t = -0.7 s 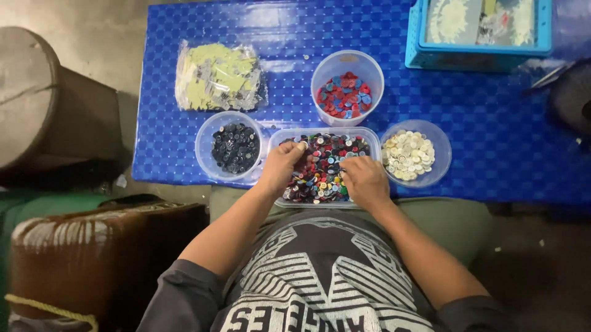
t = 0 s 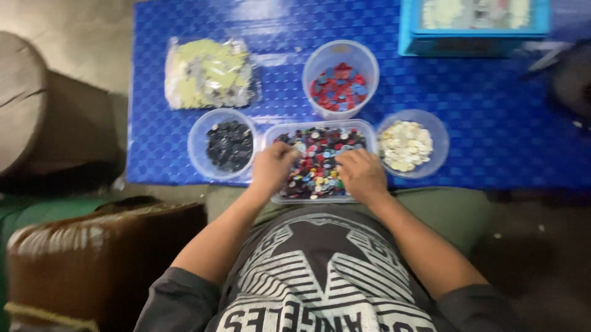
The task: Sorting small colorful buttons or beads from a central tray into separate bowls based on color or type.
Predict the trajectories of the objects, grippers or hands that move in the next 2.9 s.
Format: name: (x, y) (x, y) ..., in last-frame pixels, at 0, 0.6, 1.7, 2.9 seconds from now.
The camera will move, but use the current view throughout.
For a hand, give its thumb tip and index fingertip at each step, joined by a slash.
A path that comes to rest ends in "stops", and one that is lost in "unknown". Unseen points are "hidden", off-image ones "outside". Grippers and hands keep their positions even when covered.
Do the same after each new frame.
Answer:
left hand: (296, 154)/(294, 152) (263, 116)/(260, 111) (272, 120)/(277, 121) (265, 124)/(270, 126)

